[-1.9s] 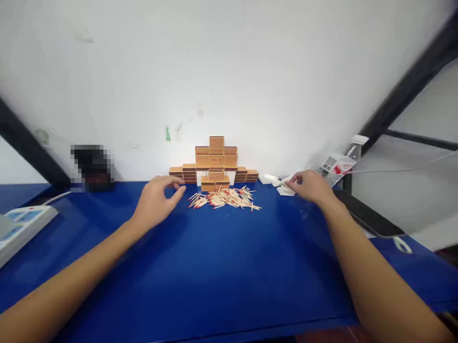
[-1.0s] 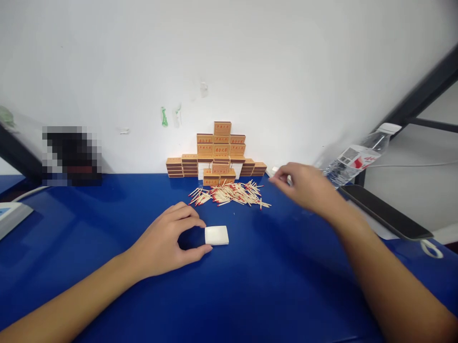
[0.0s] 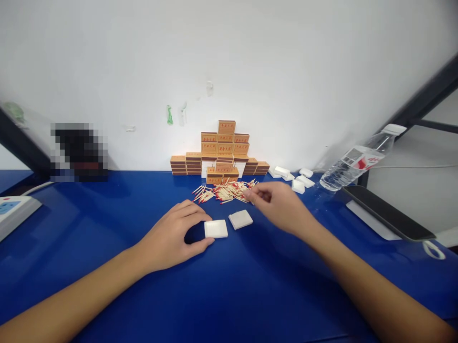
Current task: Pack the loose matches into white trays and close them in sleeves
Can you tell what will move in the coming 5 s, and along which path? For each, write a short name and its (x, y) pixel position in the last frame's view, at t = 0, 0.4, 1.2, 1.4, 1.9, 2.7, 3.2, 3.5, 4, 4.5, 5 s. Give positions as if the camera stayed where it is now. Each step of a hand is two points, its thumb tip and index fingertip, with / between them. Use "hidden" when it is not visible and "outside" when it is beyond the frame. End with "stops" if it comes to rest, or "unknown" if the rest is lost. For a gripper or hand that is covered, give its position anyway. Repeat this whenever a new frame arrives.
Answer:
white matchbox tray: (216, 229) (213, 226) (214, 226) (214, 226) (213, 231) (213, 228) (213, 227) (214, 227) (213, 222) (210, 219) (213, 226)
small bunch of matches: hidden (249, 199) (257, 202) (238, 209) (218, 229) (215, 229) (214, 228) (214, 229) (213, 223) (210, 221) (213, 227)
left hand: (212, 239)/(216, 225) (210, 233)/(213, 222) (210, 235)/(214, 222) (211, 235)/(214, 222) (213, 240)/(214, 227) (212, 239)/(215, 222) (213, 239)/(216, 222) (213, 238)/(216, 221) (211, 232)/(215, 215) (208, 230)/(213, 213) (211, 235)/(217, 217)
right hand: (244, 193)/(250, 207) (246, 200)/(252, 200) (254, 198)/(261, 204) (243, 210)/(246, 215) (228, 222)/(227, 229) (228, 228)/(229, 231) (227, 226)/(227, 229) (234, 227)/(233, 228) (228, 224)/(225, 223) (221, 229)/(220, 220) (224, 229)/(222, 230)

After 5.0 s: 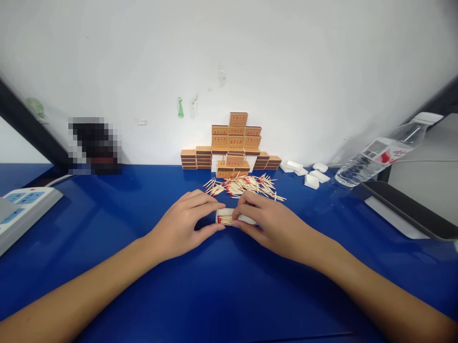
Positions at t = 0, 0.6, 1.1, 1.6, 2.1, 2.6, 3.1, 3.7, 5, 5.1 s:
small bunch of matches: (225, 219) (225, 217) (226, 220) (227, 226) (229, 228) (226, 227) (220, 213) (223, 221) hidden hidden
small bunch of matches: hidden hidden hidden hidden hidden hidden hidden (261, 195) (227, 223) (227, 223)
left hand: (224, 226)/(229, 208) (224, 224)/(227, 207) (226, 228)/(230, 209) (227, 231)/(233, 213) (228, 235)/(235, 218) (226, 234)/(233, 213) (219, 217)/(221, 197) (219, 225)/(225, 208) (227, 234)/(231, 201) (226, 234)/(232, 201)
right hand: (237, 221)/(234, 222) (242, 218)/(240, 221) (235, 220)/(233, 220) (235, 221)/(234, 223) (237, 222)/(239, 225) (233, 225)/(232, 227) (252, 204)/(253, 205) (257, 196)/(263, 198) (228, 220)/(232, 223) (227, 221)/(231, 224)

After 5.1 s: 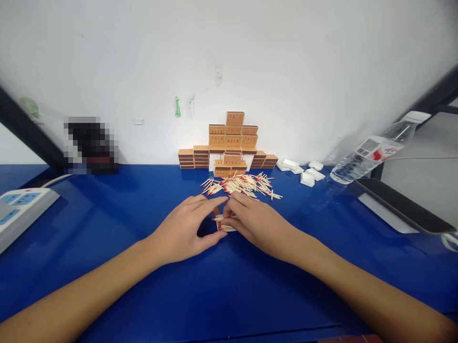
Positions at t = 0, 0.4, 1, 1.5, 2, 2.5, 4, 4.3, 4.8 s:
white matchbox tray: (224, 224) (226, 221) (224, 226) (226, 214) (223, 208) (216, 201) (225, 216) (222, 216) (208, 214)
small bunch of matches: (225, 221) (227, 222) (226, 227) (227, 215) (223, 209) (216, 203) hidden hidden hidden
single red-tipped match: hidden hidden hidden hidden (251, 230) (245, 229) (226, 214) hidden hidden
left hand: (224, 232)/(229, 199) (224, 231)/(227, 199) (226, 234)/(232, 201) (222, 224)/(226, 190) (219, 218)/(221, 188) (213, 210)/(214, 185) (223, 226)/(226, 198) (219, 225)/(222, 202) (208, 224)/(209, 213)
right hand: (225, 219)/(229, 222) (233, 215)/(235, 218) (228, 221)/(228, 225) (237, 209)/(234, 211) (243, 209)/(245, 214) (248, 229)/(254, 234) (233, 213)/(229, 217) (235, 198)/(233, 200) (217, 192)/(217, 192)

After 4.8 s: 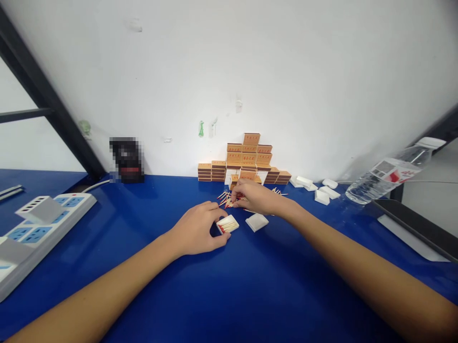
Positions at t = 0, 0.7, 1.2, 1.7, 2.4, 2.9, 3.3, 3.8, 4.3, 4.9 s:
white matchbox tray: (228, 225) (229, 223) (235, 231) (234, 233) (238, 230) (236, 227) (228, 220) (229, 221) (231, 222) (229, 225)
small bunch of matches: (230, 202) (237, 208) (234, 228) (234, 233) (238, 231) hidden hidden hidden hidden hidden
small bunch of matches: hidden hidden hidden hidden hidden (238, 210) (244, 217) (246, 219) (231, 220) (229, 225)
left hand: (228, 235)/(228, 224) (227, 233)/(222, 223) (235, 241)/(228, 233) (235, 241)/(229, 233) (237, 240)/(236, 229) (234, 234)/(232, 225) (227, 227)/(224, 220) (228, 229)/(225, 220) (229, 231)/(228, 222) (230, 232)/(228, 224)
right hand: (234, 205)/(234, 205) (237, 207)/(242, 211) (238, 222)/(241, 226) (236, 227)/(238, 233) (242, 212)/(245, 217) (241, 210)/(243, 215) (248, 216)/(253, 222) (250, 218)/(253, 224) (238, 218)/(242, 221) (237, 221)/(237, 226)

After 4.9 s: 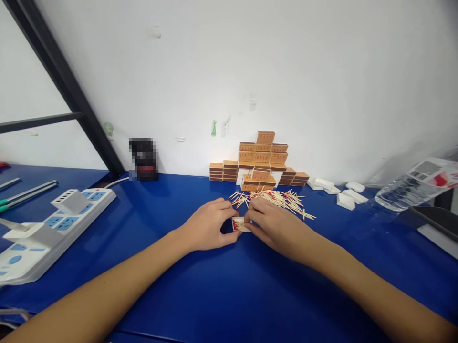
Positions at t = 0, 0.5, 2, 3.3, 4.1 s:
white matchbox tray: (240, 225) (238, 215) (244, 222) (241, 222) (244, 227)
small bunch of matches: (240, 225) (237, 215) hidden hidden hidden
small bunch of matches: hidden hidden (258, 206) (242, 221) (243, 226)
left hand: (241, 232)/(239, 224) (236, 222)/(234, 214) (242, 231)/(242, 222) (241, 230)/(241, 219) (244, 236)/(242, 226)
right hand: (248, 221)/(248, 226) (258, 206)/(258, 211) (263, 202)/(262, 207) (248, 221)/(248, 222) (247, 224)/(249, 226)

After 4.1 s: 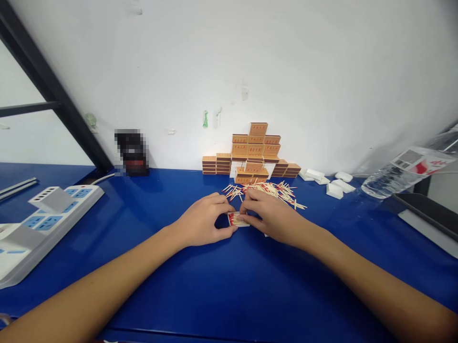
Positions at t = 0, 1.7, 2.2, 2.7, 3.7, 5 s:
white wireless earbud: hidden hidden hidden (135, 286) (92, 258) (92, 258)
right hand: (240, 216)/(242, 218) (243, 213)/(241, 217) (240, 214)/(241, 217) (242, 212)/(243, 216) (243, 209)/(244, 214) (244, 202)/(240, 198)

